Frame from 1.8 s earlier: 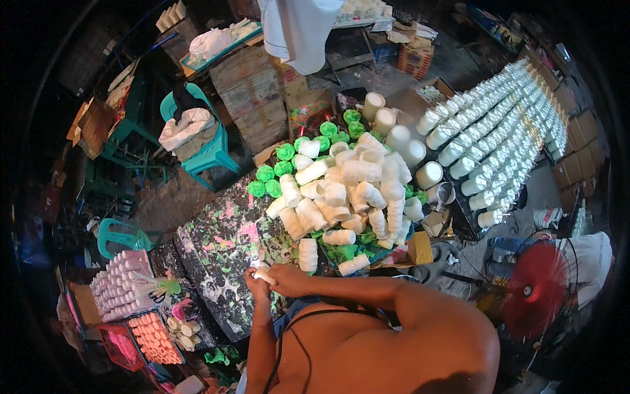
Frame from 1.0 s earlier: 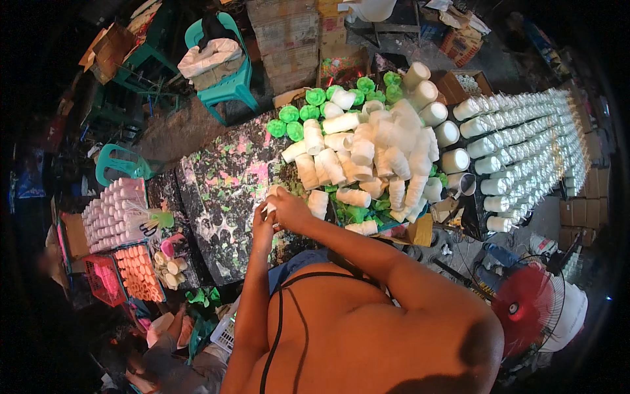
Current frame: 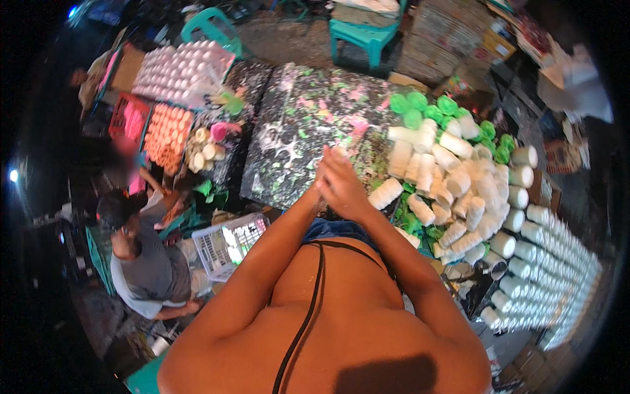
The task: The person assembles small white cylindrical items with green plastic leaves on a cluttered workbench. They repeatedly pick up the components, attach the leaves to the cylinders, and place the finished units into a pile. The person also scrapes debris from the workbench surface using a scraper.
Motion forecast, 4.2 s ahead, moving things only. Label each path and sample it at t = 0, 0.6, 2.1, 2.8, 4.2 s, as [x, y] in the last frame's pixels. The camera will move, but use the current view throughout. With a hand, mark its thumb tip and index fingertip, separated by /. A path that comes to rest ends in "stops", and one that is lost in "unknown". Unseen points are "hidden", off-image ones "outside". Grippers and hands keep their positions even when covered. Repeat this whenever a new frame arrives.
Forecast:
white cylindrical mold: [339, 154] [360, 169] [359, 154] [358, 150] [359, 161]
left hand: [327, 150]/[345, 147] [358, 150]/[369, 158] [354, 165]/[355, 161] [353, 145]/[358, 154] [370, 160]/[354, 156]
right hand: [322, 181]/[329, 154] [356, 155]/[368, 161] [367, 156]/[365, 157] [359, 168]/[369, 153] [367, 193]/[369, 179]

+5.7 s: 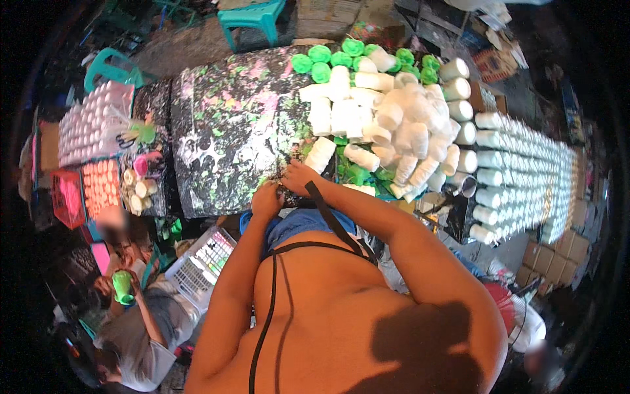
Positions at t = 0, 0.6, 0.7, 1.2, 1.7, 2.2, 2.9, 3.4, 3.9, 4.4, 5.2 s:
white ribbed cylindrical mold: [319, 155] [319, 155] [319, 155] [321, 156] [310, 154] [356, 153] [372, 184] hidden hidden hidden hidden
cream cylindrical mold: [320, 116] [320, 116] [320, 116] [320, 116] [320, 116] [320, 116] [315, 117] [375, 156] [377, 173] hidden hidden
cream cylindrical mold: [314, 93] [314, 93] [314, 93] [314, 93] [314, 93] [314, 93] [314, 93] [314, 93] [317, 93] [317, 108] [399, 160]
left hand: [284, 194]/[277, 189] [221, 156]/[213, 154] [218, 145]/[211, 144] [321, 158]/[305, 143] [305, 151]/[309, 148] [321, 121]/[323, 122] [324, 134]/[305, 113] [353, 172]/[346, 151] [306, 109]/[305, 90] [311, 121]/[305, 113] [333, 82]/[319, 84]
right hand: [289, 185]/[288, 182] [299, 113]/[298, 109] [336, 93]/[333, 90] [479, 145]/[476, 142] [451, 149]/[458, 152] [344, 155]/[354, 140] [369, 198]/[387, 178] [373, 161]/[376, 154] [376, 185]/[393, 167] [370, 172]/[381, 157] [392, 177]/[406, 164]

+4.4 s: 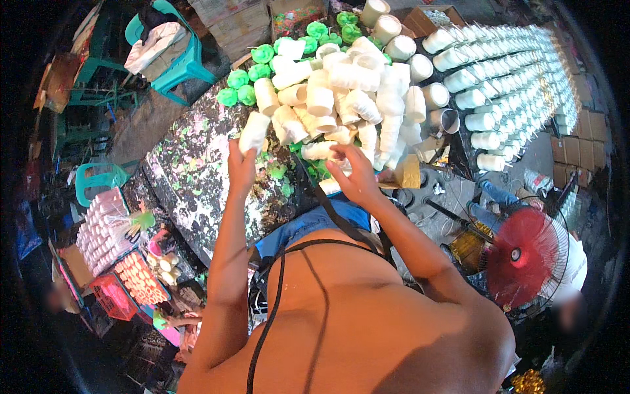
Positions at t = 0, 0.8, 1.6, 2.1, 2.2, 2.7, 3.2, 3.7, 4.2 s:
cream cylindrical mold: [254, 132] [351, 137] [352, 136] [352, 136] [352, 136] hidden hidden hidden hidden
white cylindrical mold: [290, 49] [290, 49] [308, 43] [311, 50] [315, 50] hidden hidden hidden hidden
white cylindrical candle: hidden hidden hidden hidden hidden [219, 162] [250, 131] [245, 140] [213, 189]
white cylindrical candle: hidden hidden hidden hidden hidden [238, 152] [272, 119] [258, 132] [239, 164]
left hand: [257, 146]/[250, 141] [266, 94]/[258, 101] [305, 51]/[296, 38] [298, 63]/[287, 52] [308, 82]/[304, 71] [250, 184]/[241, 177] [243, 220]/[239, 214] [229, 193]/[230, 187] [187, 192]/[202, 172]
right hand: [329, 165]/[334, 144] [358, 155]/[366, 134] [360, 168]/[369, 150] [355, 168]/[358, 151] [345, 160]/[350, 137] [249, 170]/[258, 135] [244, 146]/[265, 119] [241, 159]/[251, 136] [231, 170]/[229, 152]

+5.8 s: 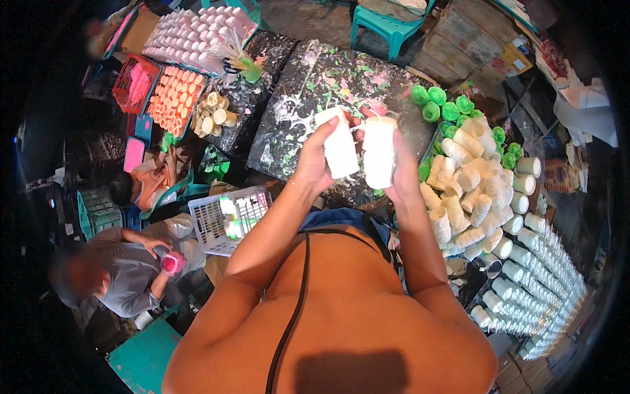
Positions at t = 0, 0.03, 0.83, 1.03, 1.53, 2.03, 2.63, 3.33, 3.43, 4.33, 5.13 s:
white cylindrical candle: [337, 143] [339, 144] [366, 145] [384, 168] [432, 210] [484, 207] [475, 205] hidden hidden hidden hidden
white cylindrical candle: [379, 152] [377, 153] [373, 171] [391, 171] [427, 221] [491, 223] [488, 224] hidden hidden hidden hidden
left hand: [326, 114]/[350, 116] [330, 116]/[352, 116] [380, 138]/[363, 131] [378, 134]/[373, 131] [397, 135]/[395, 143] [400, 157]/[398, 159] [450, 215]/[452, 200] [465, 221]/[469, 197] [466, 219]/[469, 197] [486, 158]/[483, 140] [488, 147]/[486, 137]
right hand: [394, 129]/[367, 120] [393, 129]/[366, 121] [385, 134]/[364, 136] [390, 145]/[371, 144] [444, 202]/[441, 195] [473, 200]/[501, 224] [474, 217]/[487, 234] [510, 209]/[524, 207] [507, 203]/[517, 197] [502, 204]/[516, 203] [516, 198]/[519, 197]

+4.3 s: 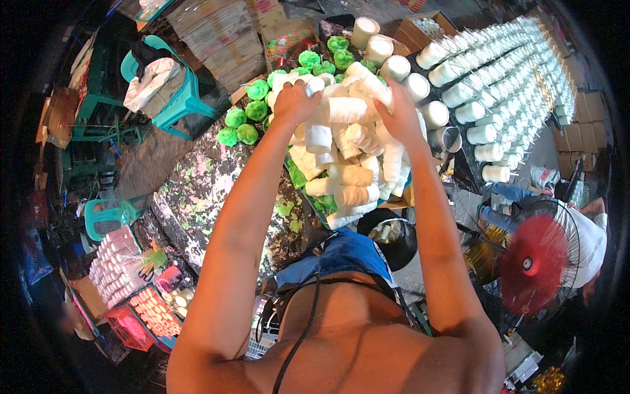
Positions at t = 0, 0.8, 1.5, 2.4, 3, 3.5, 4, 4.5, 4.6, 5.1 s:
white cylindrical mold: [372, 87] [384, 84] [383, 89] [402, 77] hidden hidden hidden hidden hidden hidden
left hand: [320, 94]/[301, 86] [303, 91]/[294, 87] [311, 98]/[296, 86] [255, 167]/[242, 149] [256, 226]/[242, 214] [249, 251]/[228, 253] [253, 252]/[230, 251] stops
right hand: [378, 101]/[388, 80] [382, 77]/[387, 68] [375, 95]/[385, 75] [394, 84]/[411, 72] [381, 76]/[381, 70] [295, 186]/[294, 168] [277, 220]/[272, 198] [279, 218]/[273, 200] [280, 218]/[275, 201] [270, 193]/[266, 180]

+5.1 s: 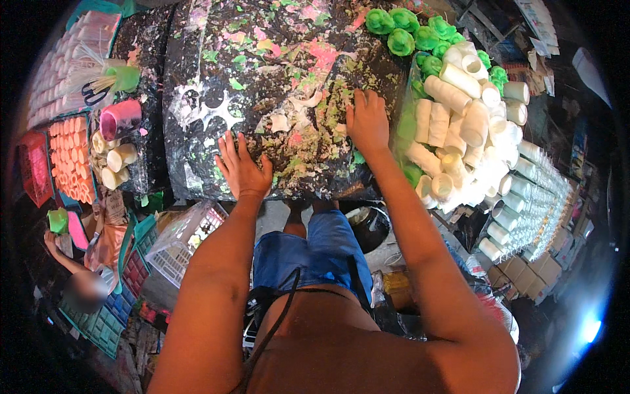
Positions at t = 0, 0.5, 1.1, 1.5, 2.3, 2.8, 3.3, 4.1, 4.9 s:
small cream wax scrap: [372, 99] [372, 99] [372, 99] [372, 99] [372, 99] [372, 99] [372, 99] [335, 123] [312, 112]
right hand: [350, 108]/[360, 93] [349, 125]/[362, 110] [351, 115]/[372, 107] [353, 118]/[370, 97] [359, 116]/[371, 103] [358, 140]/[371, 117] [352, 139]/[373, 118] [337, 132]/[353, 114] [321, 123]/[346, 100]

